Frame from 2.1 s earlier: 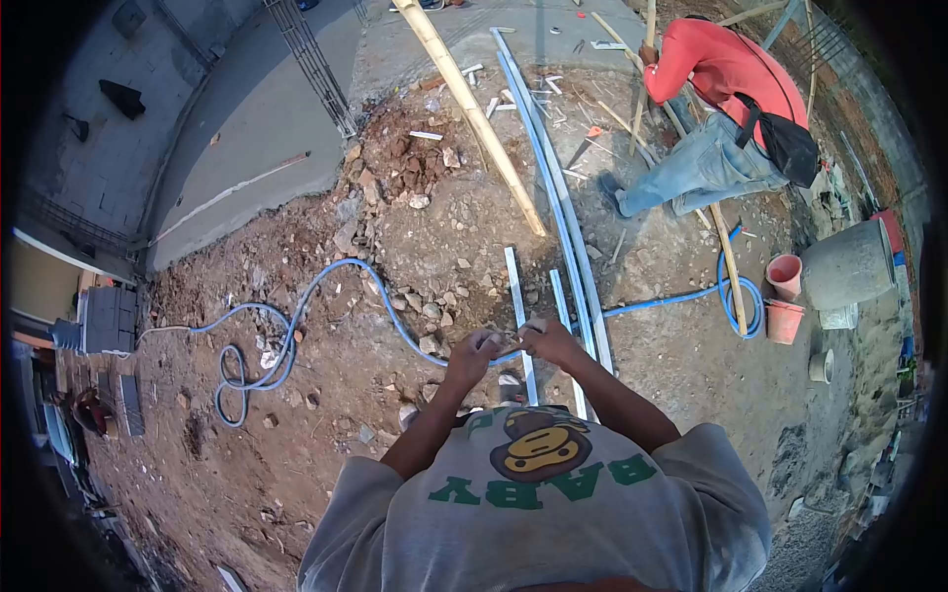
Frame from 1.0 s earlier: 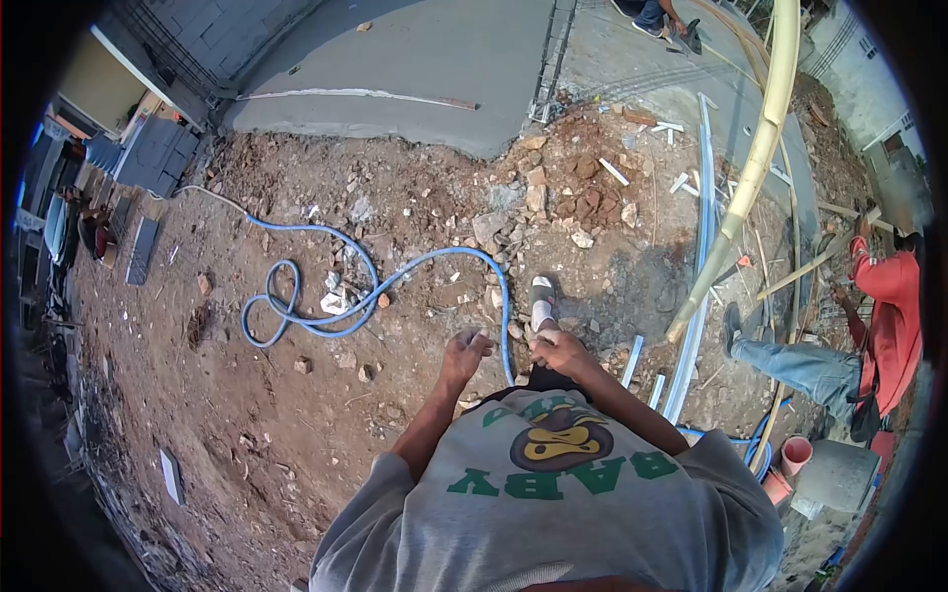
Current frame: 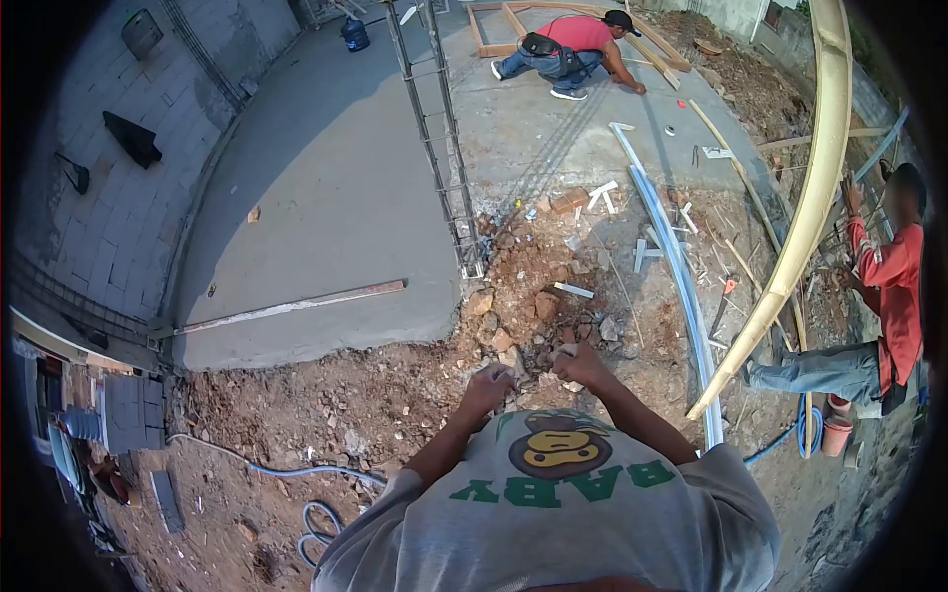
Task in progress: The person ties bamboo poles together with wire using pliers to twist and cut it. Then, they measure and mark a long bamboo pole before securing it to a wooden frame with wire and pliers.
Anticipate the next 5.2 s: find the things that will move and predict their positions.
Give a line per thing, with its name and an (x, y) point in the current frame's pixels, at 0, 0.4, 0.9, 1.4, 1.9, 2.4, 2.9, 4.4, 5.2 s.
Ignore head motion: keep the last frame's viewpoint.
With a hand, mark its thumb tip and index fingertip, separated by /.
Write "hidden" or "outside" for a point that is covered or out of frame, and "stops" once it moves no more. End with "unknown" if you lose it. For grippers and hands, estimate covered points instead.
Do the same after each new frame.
left hand: (509, 373)/(507, 374) (421, 274)/(425, 279) (447, 321)/(449, 330) (454, 288)/(457, 295) (472, 288)/(472, 297) (519, 188)/(517, 200) (520, 92)/(521, 100) (588, 30)/(586, 37) (589, 36)/(588, 43)
right hand: (556, 357)/(551, 363) (478, 322)/(481, 328) (460, 307)/(466, 312) (485, 312)/(490, 319) (500, 295)/(503, 303) (526, 180)/(528, 190) (549, 78)/(549, 86) (598, 37)/(598, 46) (594, 35)/(594, 43)

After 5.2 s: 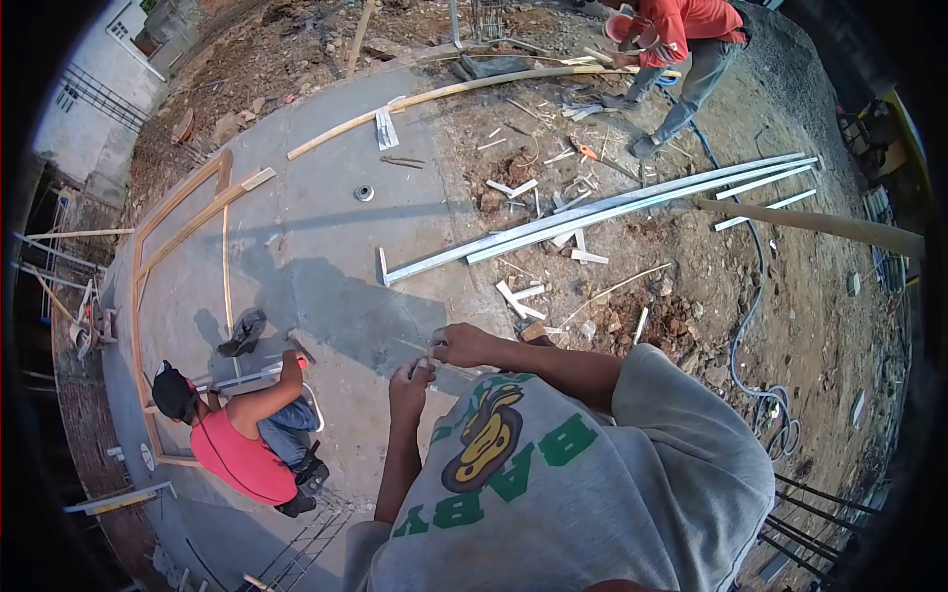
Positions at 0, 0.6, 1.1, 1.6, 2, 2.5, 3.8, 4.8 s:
left hand: (424, 361)/(427, 360) (435, 366)/(438, 365) (433, 359)/(435, 359) (418, 331)/(422, 333) (405, 307)/(410, 312) (411, 298)/(413, 302) (389, 361)/(391, 357) (369, 365)/(372, 359)
right hand: (433, 353)/(438, 349) (448, 354)/(452, 349) (445, 338)/(447, 338) (442, 270)/(447, 280) (422, 260)/(427, 271) (436, 256)/(441, 264) (419, 322)/(425, 327) (419, 323)/(425, 329)

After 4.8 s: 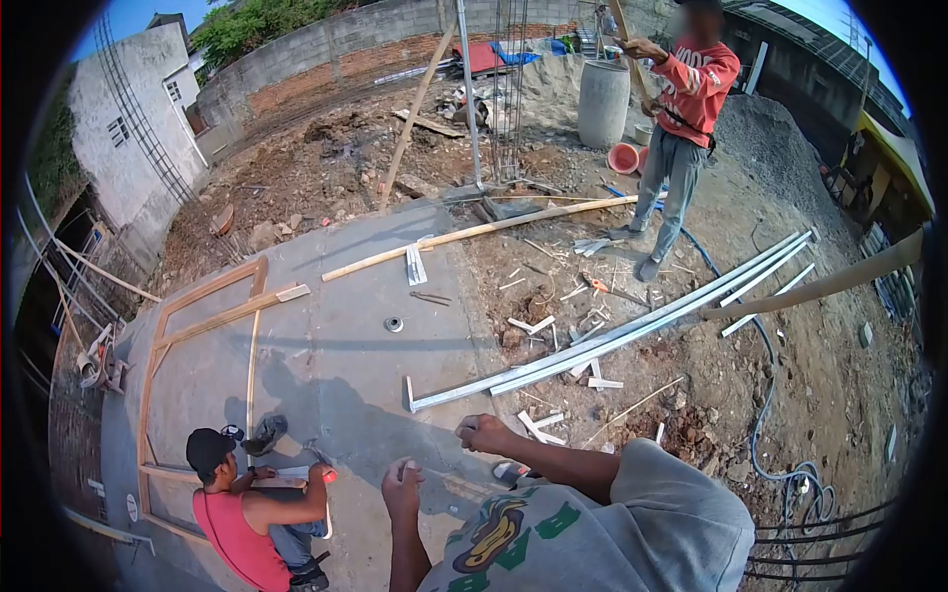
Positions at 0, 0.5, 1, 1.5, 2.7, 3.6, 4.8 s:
left hand: (409, 463)/(410, 461) (418, 444)/(420, 443) (423, 440)/(426, 437) (422, 462)/(427, 460) (372, 572)/(378, 566) (373, 519)/(380, 517) (338, 345)/(344, 350)
right hand: (457, 432)/(460, 438) (478, 408)/(480, 415) (484, 393)/(486, 401) (467, 412)/(470, 418) (382, 541)/(391, 541) (398, 491)/(408, 494) (358, 337)/(364, 344)

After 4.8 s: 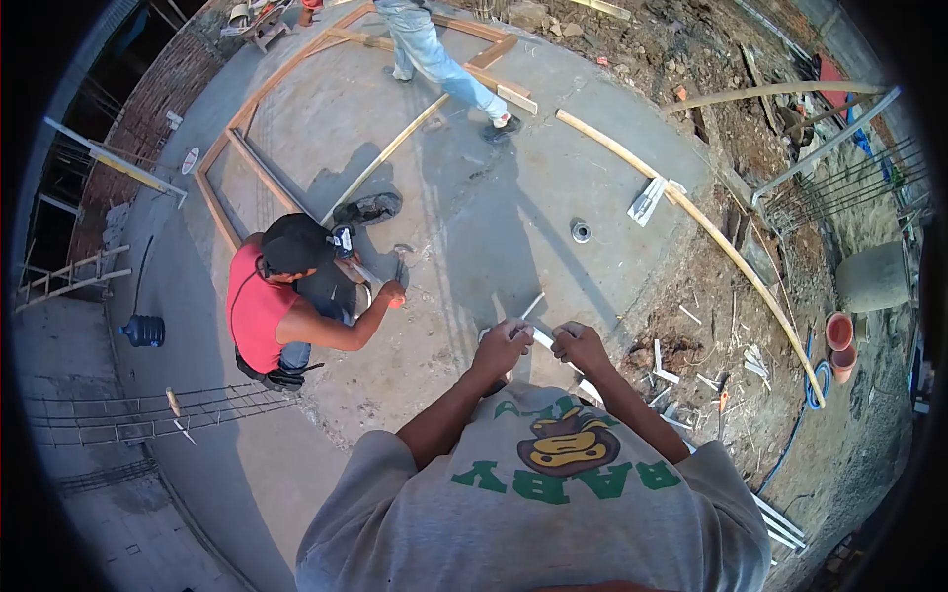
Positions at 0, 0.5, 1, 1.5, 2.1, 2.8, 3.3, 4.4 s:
left hand: (530, 330)/(529, 330) (484, 191)/(485, 198) (526, 62)/(524, 70) (499, 53)/(497, 62) (358, 19)/(361, 26) (273, 31)/(276, 35) (232, 50)/(235, 54) (176, 88)/(176, 90)
right hand: (556, 330)/(553, 336) (530, 201)/(529, 211) (544, 47)/(543, 57) (511, 65)/(513, 75) outside/(412, 5) (275, 8)/(278, 12) (245, 35)/(248, 37) (183, 88)/(184, 90)

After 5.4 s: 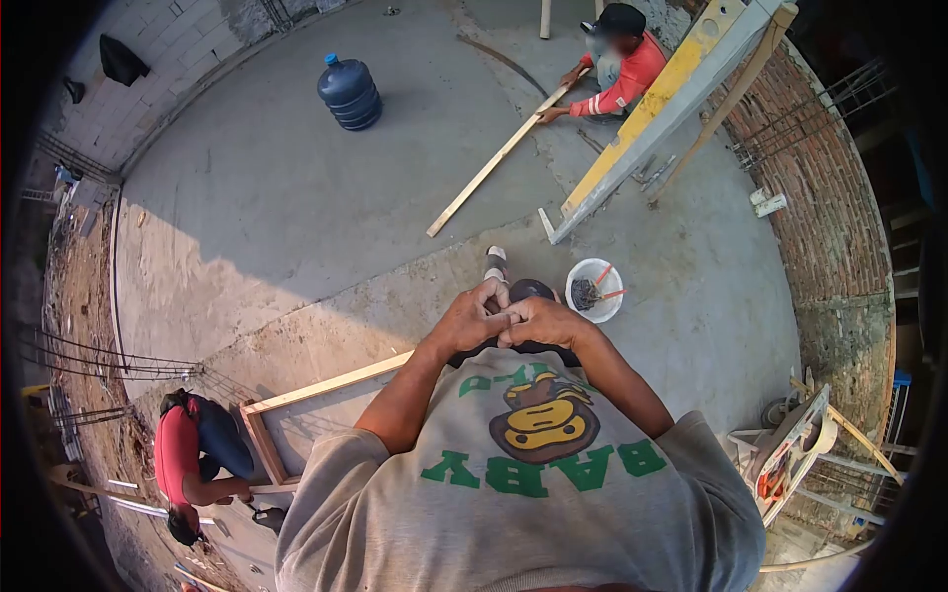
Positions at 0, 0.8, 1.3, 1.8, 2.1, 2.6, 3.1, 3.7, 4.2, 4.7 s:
left hand: (511, 320)/(500, 308) (528, 128)/(521, 123) (519, 108)/(510, 105) (470, 93)/(464, 89) (473, 93)/(469, 89) (494, 72)/(488, 67) (519, 68)/(513, 64) (512, 67)/(504, 64) stops
right hand: (508, 341)/(501, 338) (528, 139)/(524, 145) (520, 121)/(514, 125) (470, 102)/(466, 108) (468, 99)/(465, 103) (490, 84)/(485, 90) (512, 81)/(513, 88) (505, 80)/(503, 90) stops

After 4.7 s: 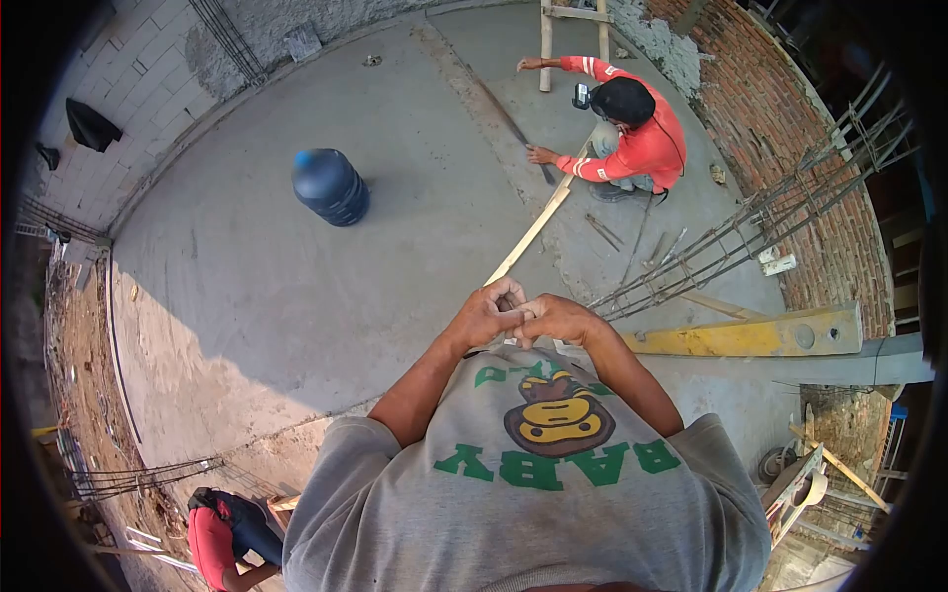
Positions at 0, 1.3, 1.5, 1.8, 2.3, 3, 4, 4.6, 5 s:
left hand: (529, 315)/(518, 307) (528, 317)/(516, 311) (523, 316)/(514, 310) (526, 314)/(518, 308) (514, 324)/(507, 316) (510, 323)/(505, 315) (522, 335)/(517, 326) (529, 332)/(523, 322) (511, 345)/(503, 336)
right hand: (520, 335)/(514, 338) (522, 338)/(514, 339) (521, 337)/(512, 337) (518, 337)/(508, 335) (503, 345)/(505, 346) (502, 342)/(504, 343) (510, 353)/(512, 355) (513, 350)/(518, 352) (501, 364)/(505, 366)

